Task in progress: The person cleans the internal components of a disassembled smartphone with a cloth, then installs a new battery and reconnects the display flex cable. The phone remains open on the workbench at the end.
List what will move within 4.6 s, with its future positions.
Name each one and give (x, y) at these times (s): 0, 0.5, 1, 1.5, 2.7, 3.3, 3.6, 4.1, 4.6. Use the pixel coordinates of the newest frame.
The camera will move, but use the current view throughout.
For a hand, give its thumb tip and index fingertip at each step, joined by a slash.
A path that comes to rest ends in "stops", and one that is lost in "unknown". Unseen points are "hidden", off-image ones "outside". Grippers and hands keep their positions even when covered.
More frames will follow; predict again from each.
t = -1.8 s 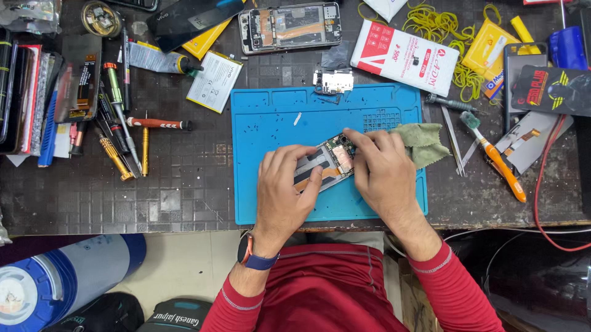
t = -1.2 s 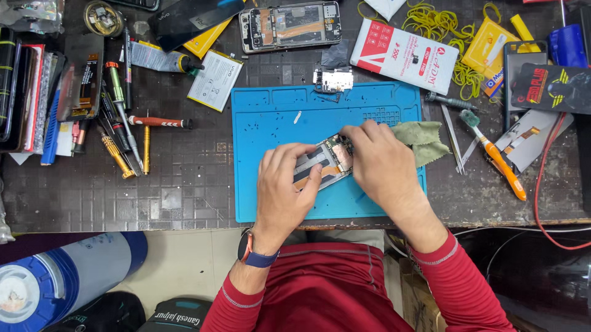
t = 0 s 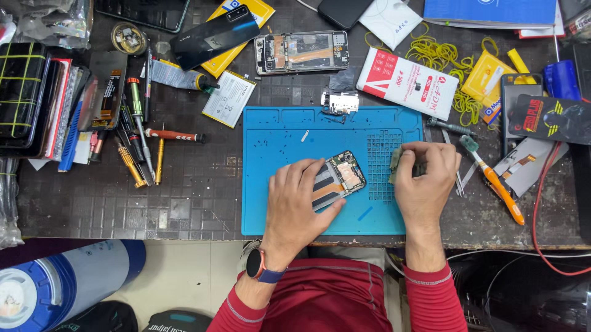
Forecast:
green cleaning cloth: (404, 163) (415, 161) (450, 154) (473, 161) (466, 161) stops
black and silver motherboard cover with foil flap: (340, 101) (340, 101) (340, 101) (340, 101) (340, 101) (342, 102) (382, 82) (461, 69) (506, 70)
left hand: (341, 202)/(321, 161) (342, 202)/(321, 166) (341, 203)/(321, 167) (343, 202)/(321, 166) (329, 195)/(328, 177) (329, 195)/(325, 176) (329, 194)/(325, 175) (330, 193)/(325, 174) (344, 206)/(329, 171)
right hand: (409, 153)/(406, 151) (410, 154)/(426, 146) (467, 157)/(473, 156) (488, 174)/(511, 169) (350, 117)/(349, 84) (352, 108)/(360, 99) (391, 75)/(399, 75) (475, 64)/(474, 58) (530, 73)/(549, 58)

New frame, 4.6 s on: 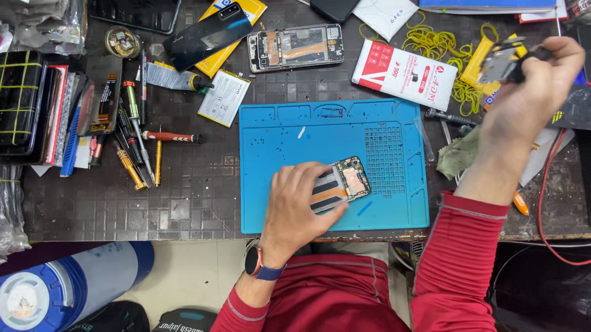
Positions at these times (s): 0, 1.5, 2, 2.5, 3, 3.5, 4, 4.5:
open smartphone chassis with copper shield and orange flex cable: (328, 188) (332, 191) (330, 190) (329, 189) (331, 186) (327, 175) stops
black and silver motherboard cover with foil flap: (502, 61) (419, 183) stops
tiny black camera module: (415, 77) (415, 77) (416, 83) (415, 85) (414, 98) (369, 193) (361, 196) (344, 172)
left hand: (342, 204)/(326, 170) (345, 208)/(330, 169) (345, 208)/(327, 169) (344, 208)/(328, 167) (345, 200)/(329, 163) (362, 200)/(365, 184) (355, 201)/(357, 195) (339, 177)/(340, 166)
right hand: (528, 63)/(547, 47) (443, 118)/(450, 101) (424, 86)/(420, 76) (418, 94)/(427, 83) (420, 105)/(426, 104) (377, 194)/(367, 198) (361, 207)/(362, 212) (443, 161)/(450, 156)

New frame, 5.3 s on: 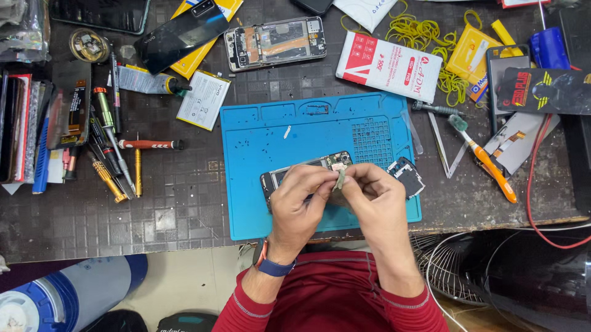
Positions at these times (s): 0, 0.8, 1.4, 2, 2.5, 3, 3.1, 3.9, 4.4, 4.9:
green cleaning cloth: (340, 178) (341, 184) (352, 186) (330, 187) (335, 195) (330, 187) (331, 187) (340, 209) (340, 211) (345, 195)
left hand: (331, 182)/(333, 174) (334, 185)/(333, 177) (315, 175)/(311, 153) (321, 176)/(320, 166) (328, 180)/(325, 172) (325, 178)/(322, 170) (328, 181)/(324, 171) (337, 189)/(333, 184) (334, 189)/(331, 183) (332, 192)/(329, 185)
right hand: (342, 177)/(341, 174) (340, 183)/(352, 179) (350, 180)/(361, 166) (340, 181)/(341, 174) (340, 181)/(340, 175) (336, 181)/(337, 174) (337, 180)/(336, 175) (343, 184)/(340, 186) (340, 190)/(341, 187) (342, 192)/(349, 186)

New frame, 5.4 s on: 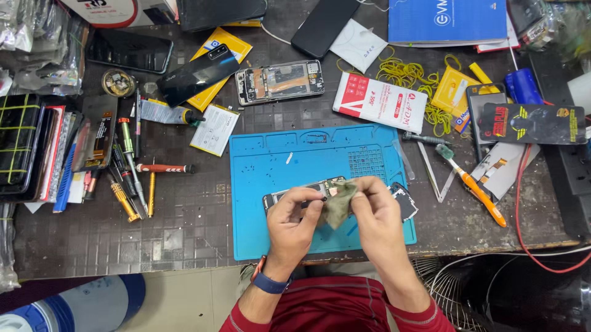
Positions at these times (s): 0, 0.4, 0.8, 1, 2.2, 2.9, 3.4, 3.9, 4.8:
green cleaning cloth: (338, 204) (327, 200) (334, 197) (335, 196) (325, 197) (325, 193) (330, 194) (330, 195) (440, 146)
left hand: (320, 202)/(320, 196) (318, 203)/(313, 186) (320, 207)/(306, 188) (317, 206)/(298, 188) (313, 201)/(291, 189) (314, 201)/(293, 192) (316, 202)/(292, 193) (318, 202)/(293, 194) (320, 206)/(298, 196)
right hand: (353, 194)/(346, 192) (329, 203)/(329, 193) (331, 208)/(333, 201) (335, 207)/(338, 201) (320, 210)/(325, 207) (324, 207)/(321, 199) (333, 202)/(333, 198) (336, 202)/(331, 198) (329, 214)/(326, 193)

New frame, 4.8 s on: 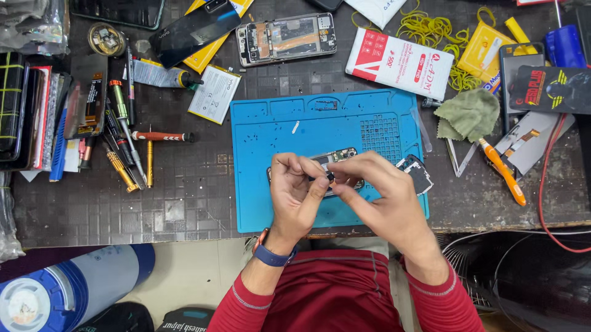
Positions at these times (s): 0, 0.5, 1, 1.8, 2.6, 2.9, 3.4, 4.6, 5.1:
tiny black camera module: (330, 175) (339, 171) (342, 167) (340, 173) (357, 168) (358, 167) hidden hidden hidden
left hand: (327, 180)/(303, 170) (329, 177)/(322, 153) (339, 176)/(334, 169) (335, 176)/(336, 177) (335, 174)/(335, 174) stops
right hand: (336, 189)/(334, 166) (348, 177)/(346, 164) (348, 175)/(346, 161) (347, 176)/(350, 167) (364, 173)/(364, 162) (363, 173)/(363, 159) (369, 177)/(358, 164) (375, 192)/(362, 161) (372, 189)/(361, 166)

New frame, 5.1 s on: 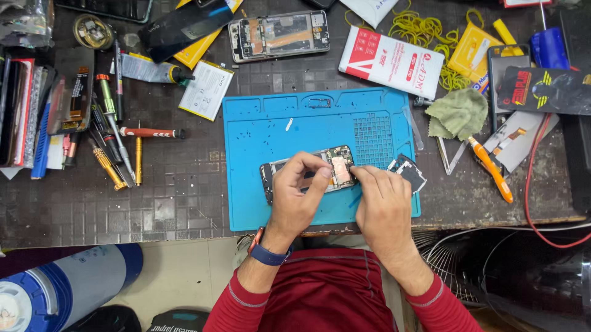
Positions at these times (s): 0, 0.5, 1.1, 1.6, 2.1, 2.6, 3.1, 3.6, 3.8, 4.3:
open smartphone chassis with copper shield and orange flex cable: (308, 174) (308, 174) (308, 174) (308, 174) (307, 180) (309, 180) (294, 163) (300, 178) (300, 202) (301, 210)
black and silver motherboard cover with foil flap: (408, 173) (408, 173) (408, 173) (408, 173) (408, 183) (418, 181) (423, 182) stops
tiny black camera module: hidden hidden hidden hidden (347, 170) (347, 170) (329, 143) hidden hidden hidden
left hand: (328, 170)/(327, 168) (327, 170)/(327, 170) (327, 172)/(327, 172) (328, 174)/(327, 172) (311, 217)/(282, 151) (302, 209)/(279, 160) (296, 192)/(264, 154) (295, 214)/(276, 172) (268, 220)/(311, 205) (253, 211)/(320, 210)
right hand: (366, 187)/(355, 164) (367, 187)/(353, 158) (367, 195)/(356, 166) (368, 197)/(356, 166) (377, 199)/(383, 187) (392, 198)/(401, 187) (396, 200)/(407, 194) (408, 200)/(421, 195) (407, 199)/(420, 194) (404, 201)/(414, 196)

